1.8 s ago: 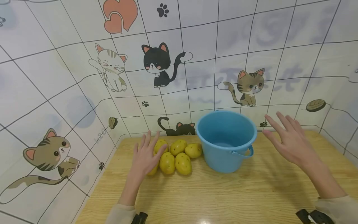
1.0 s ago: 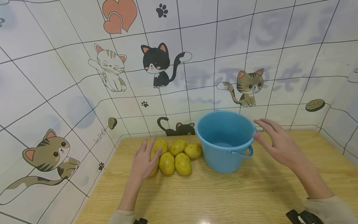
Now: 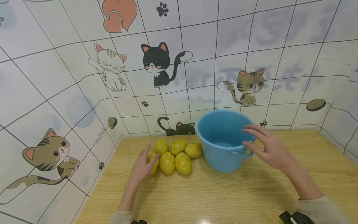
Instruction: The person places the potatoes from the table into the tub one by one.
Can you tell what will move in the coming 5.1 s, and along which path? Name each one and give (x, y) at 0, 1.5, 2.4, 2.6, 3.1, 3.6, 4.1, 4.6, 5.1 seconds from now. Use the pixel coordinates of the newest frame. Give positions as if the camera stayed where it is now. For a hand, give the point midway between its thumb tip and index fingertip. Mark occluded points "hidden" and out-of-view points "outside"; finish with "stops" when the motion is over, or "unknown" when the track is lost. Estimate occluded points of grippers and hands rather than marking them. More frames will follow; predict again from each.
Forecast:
yellow potato: (153, 164) (152, 162) (150, 152) (151, 150) (155, 144) (162, 140) (170, 137) (179, 134) (189, 132)
left hand: (156, 150) (154, 160) (152, 151) (153, 148) (158, 143) (164, 138) (172, 134) (181, 132) (191, 130)
right hand: (245, 139) (244, 147) stops

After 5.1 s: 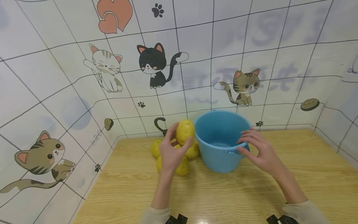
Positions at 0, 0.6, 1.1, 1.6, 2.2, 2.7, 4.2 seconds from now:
yellow potato: (185, 133) (199, 129) (206, 128) (217, 143) stops
left hand: (188, 130) (202, 127) (209, 127) (209, 131) (200, 133) (194, 134) (166, 137)

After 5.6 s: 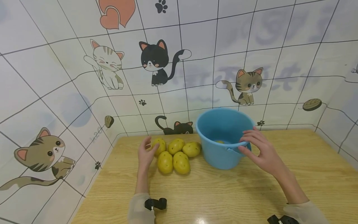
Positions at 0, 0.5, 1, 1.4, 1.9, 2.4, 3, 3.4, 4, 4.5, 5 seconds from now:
yellow potato: (159, 146) (159, 146) (159, 146) (158, 146) (153, 143) (153, 138) (157, 131) (163, 128) (176, 125) (185, 125) (198, 127)
left hand: (157, 141) (157, 144) (159, 145) (158, 146) (154, 144) (154, 138) (158, 132) (164, 128) (178, 126) (186, 125) (199, 128)

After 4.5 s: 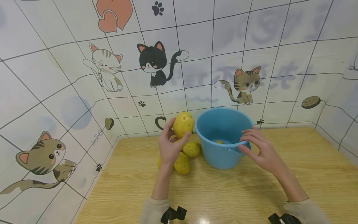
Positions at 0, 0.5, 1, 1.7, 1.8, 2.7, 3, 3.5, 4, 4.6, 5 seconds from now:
yellow potato: (183, 125) (197, 127) (204, 129) (217, 141) stops
left hand: (185, 125) (198, 128) (204, 129) (208, 132) (208, 133) (196, 134) (191, 136) (184, 139) (177, 142) (171, 147) (169, 151)

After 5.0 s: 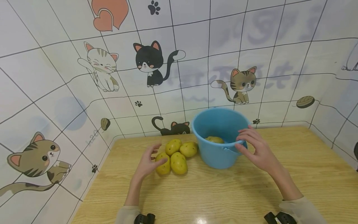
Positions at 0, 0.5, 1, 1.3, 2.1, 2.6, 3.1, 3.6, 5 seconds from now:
yellow potato: (163, 164) (163, 164) (163, 163) (163, 162) (161, 155) (166, 149) (175, 144) (183, 137) (205, 128)
left hand: (166, 151) (167, 157) (167, 161) (168, 161) (165, 154) (171, 147) (178, 141) (185, 134) (208, 127)

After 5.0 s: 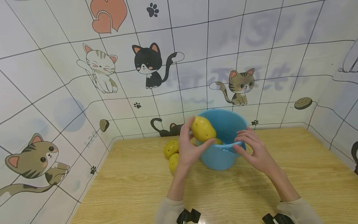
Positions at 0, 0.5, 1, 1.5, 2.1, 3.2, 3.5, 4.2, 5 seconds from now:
yellow potato: (203, 129) (211, 131) (214, 140) stops
left hand: (206, 128) (212, 129) (208, 131) (202, 132) (190, 132) (173, 136) (172, 139) (170, 145) (172, 147)

